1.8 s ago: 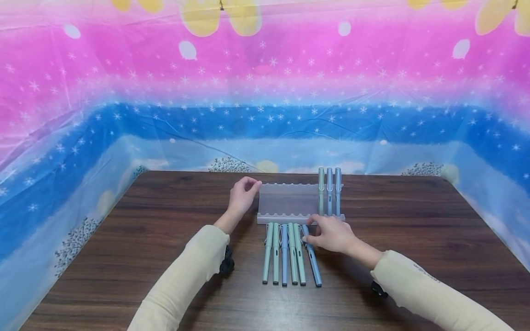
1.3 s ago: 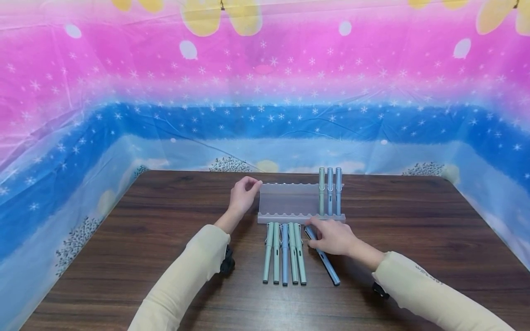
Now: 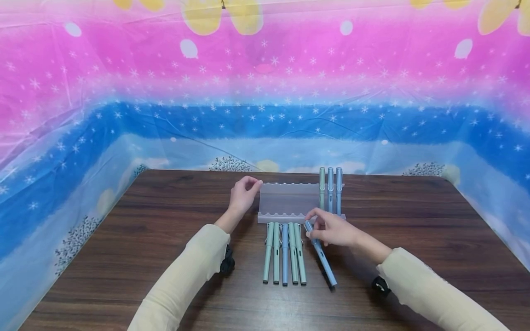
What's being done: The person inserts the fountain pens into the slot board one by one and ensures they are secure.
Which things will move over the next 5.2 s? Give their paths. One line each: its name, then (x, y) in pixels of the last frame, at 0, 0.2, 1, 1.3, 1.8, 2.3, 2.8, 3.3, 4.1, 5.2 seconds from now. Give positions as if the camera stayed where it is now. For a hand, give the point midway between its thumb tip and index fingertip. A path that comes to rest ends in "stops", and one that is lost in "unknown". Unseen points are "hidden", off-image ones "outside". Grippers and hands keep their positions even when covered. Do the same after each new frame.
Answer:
blue fountain pen: (320, 254) (321, 248) (319, 222) (317, 214) (316, 204) (317, 192) stops
right hand: (300, 224) (301, 218) (304, 194) (304, 189) (305, 181) (310, 171) (310, 171) (308, 175) stops

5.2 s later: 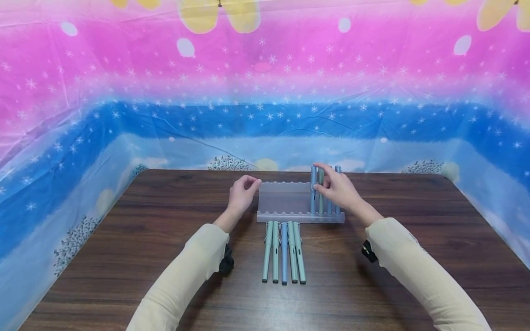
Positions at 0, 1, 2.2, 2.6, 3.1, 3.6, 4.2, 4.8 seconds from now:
right hand: (306, 174) (306, 174) (303, 181) (300, 196) (298, 213) (295, 223) stops

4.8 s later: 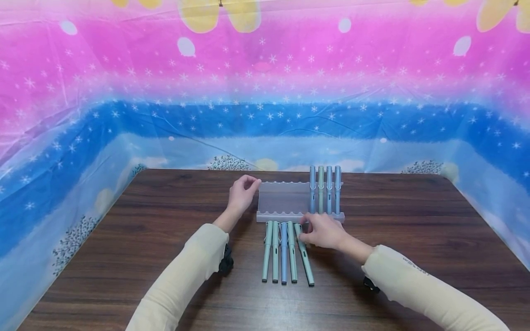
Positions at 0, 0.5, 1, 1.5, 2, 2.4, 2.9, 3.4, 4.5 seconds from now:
green fountain pen: (305, 256) (312, 255) (316, 256) (320, 255) (316, 255) (317, 249) (318, 236) (317, 220) (311, 193)
right hand: (293, 227) (291, 230) (291, 231) (293, 232) (293, 227) (294, 220) (297, 207) (298, 193) (301, 170)

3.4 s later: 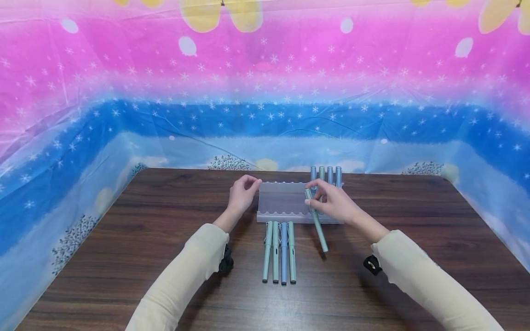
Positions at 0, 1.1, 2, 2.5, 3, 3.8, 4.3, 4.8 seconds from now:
green fountain pen: (317, 221) (312, 194) (307, 190) stops
right hand: (299, 194) (302, 170) (301, 170) (300, 173) stops

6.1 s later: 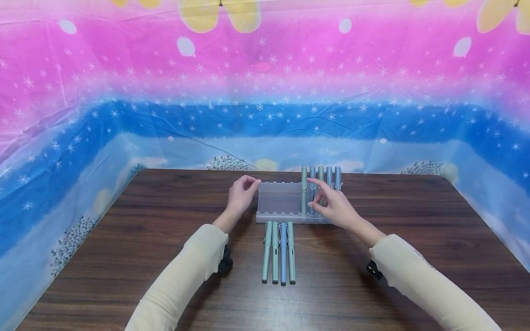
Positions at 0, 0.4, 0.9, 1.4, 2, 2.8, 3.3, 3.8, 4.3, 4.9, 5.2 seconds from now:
green fountain pen: (291, 253) (291, 253) (291, 253) (291, 253) (291, 253) (297, 255) (297, 256) (301, 257) (314, 254) (310, 247) (310, 239)
right hand: (302, 191) (297, 204) (293, 215) (290, 223) (285, 224) (284, 227) (286, 229) (286, 231) (289, 228) (288, 218) (289, 210)

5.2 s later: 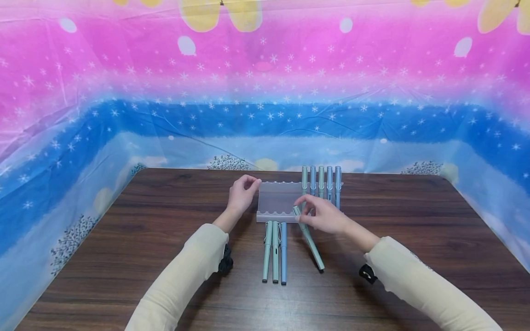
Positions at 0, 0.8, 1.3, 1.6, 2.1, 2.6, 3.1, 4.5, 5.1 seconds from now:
green fountain pen: (310, 239) (309, 212) (307, 199) (304, 192) (300, 189) (298, 192) stops
right hand: (289, 209) (296, 187) (297, 175) (297, 169) (296, 169) (293, 174) stops

